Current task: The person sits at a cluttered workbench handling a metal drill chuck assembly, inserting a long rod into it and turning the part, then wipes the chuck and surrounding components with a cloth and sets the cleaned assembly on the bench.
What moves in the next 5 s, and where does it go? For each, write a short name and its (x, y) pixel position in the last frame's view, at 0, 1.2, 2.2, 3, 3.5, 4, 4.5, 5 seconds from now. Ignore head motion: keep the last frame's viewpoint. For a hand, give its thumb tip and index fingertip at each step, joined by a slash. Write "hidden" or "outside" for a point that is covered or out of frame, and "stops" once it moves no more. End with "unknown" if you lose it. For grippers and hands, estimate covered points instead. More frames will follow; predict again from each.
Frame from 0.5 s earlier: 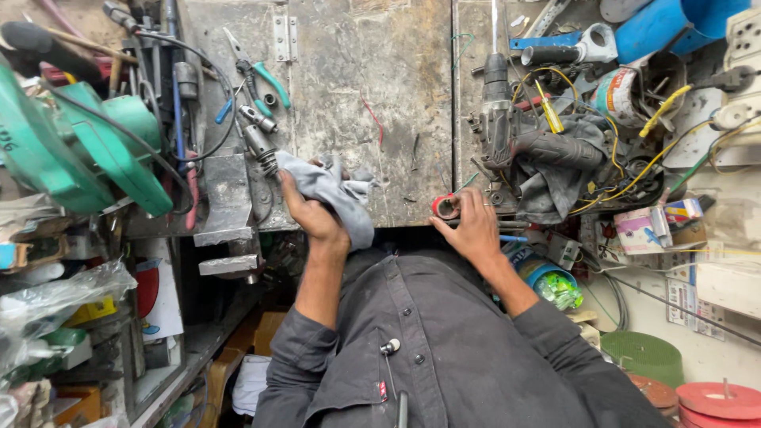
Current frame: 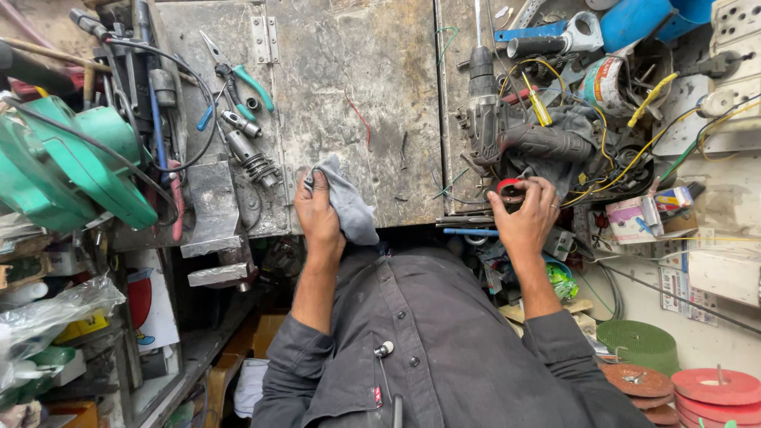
light grey cloth: (346, 202) (363, 174) stops
dark grey rag: (559, 169) (558, 190) (537, 137) (518, 160) (516, 160) (508, 161) (505, 170) (505, 170)
red-handled probe with black wire: (518, 95) (518, 95) (518, 95) (521, 93) (597, 34) (482, 84) (398, 152) (228, 145)
left hand: (318, 170)/(329, 171) (447, 162)/(435, 124) (494, 147)/(523, 103) (490, 162)/(508, 123) (478, 159)/(505, 125) (449, 160)/(467, 120) (409, 86)/(425, 97) (33, 143)/(97, 146)
right hand: (494, 197)/(519, 187) (594, 167)/(594, 160) (571, 156)/(595, 149) (654, 56)/(640, 76) (753, 16)/(748, 56) (691, 15)/(680, 27) (488, 44)/(483, 38) (540, 69)/(552, 52)

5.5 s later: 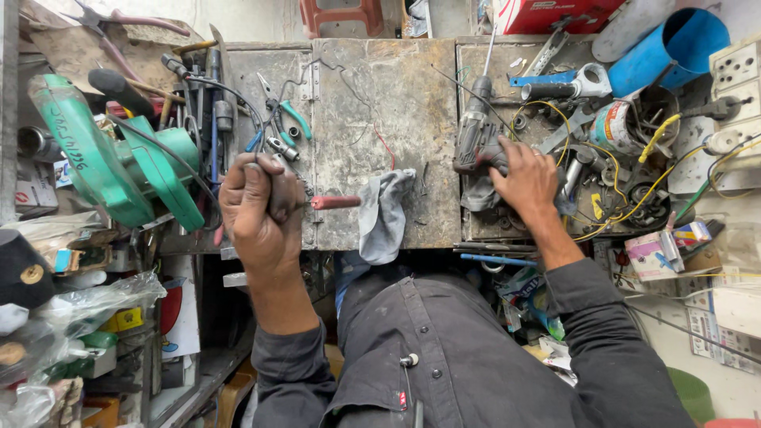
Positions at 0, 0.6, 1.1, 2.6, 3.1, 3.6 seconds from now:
light grey cloth: (384, 214) (384, 214) (375, 216) (561, 171) stops
dark grey rag: (483, 190) (527, 195) (548, 184) hidden hidden hidden
red-handled probe with black wire: (334, 202) (333, 212) (322, 217) (353, 269) (292, 243) (330, 275)
grey electric drill: (472, 131) (512, 138) (513, 129) stops
left hand: (251, 169)/(275, 174) (268, 176)/(289, 182) (270, 190)/(291, 195) outside/(95, 295) (159, 360)/(191, 269) (207, 296)/(234, 251)
right hand: (491, 173)/(504, 137) (538, 175)/(550, 140) (386, 228)/(376, 198) unknown

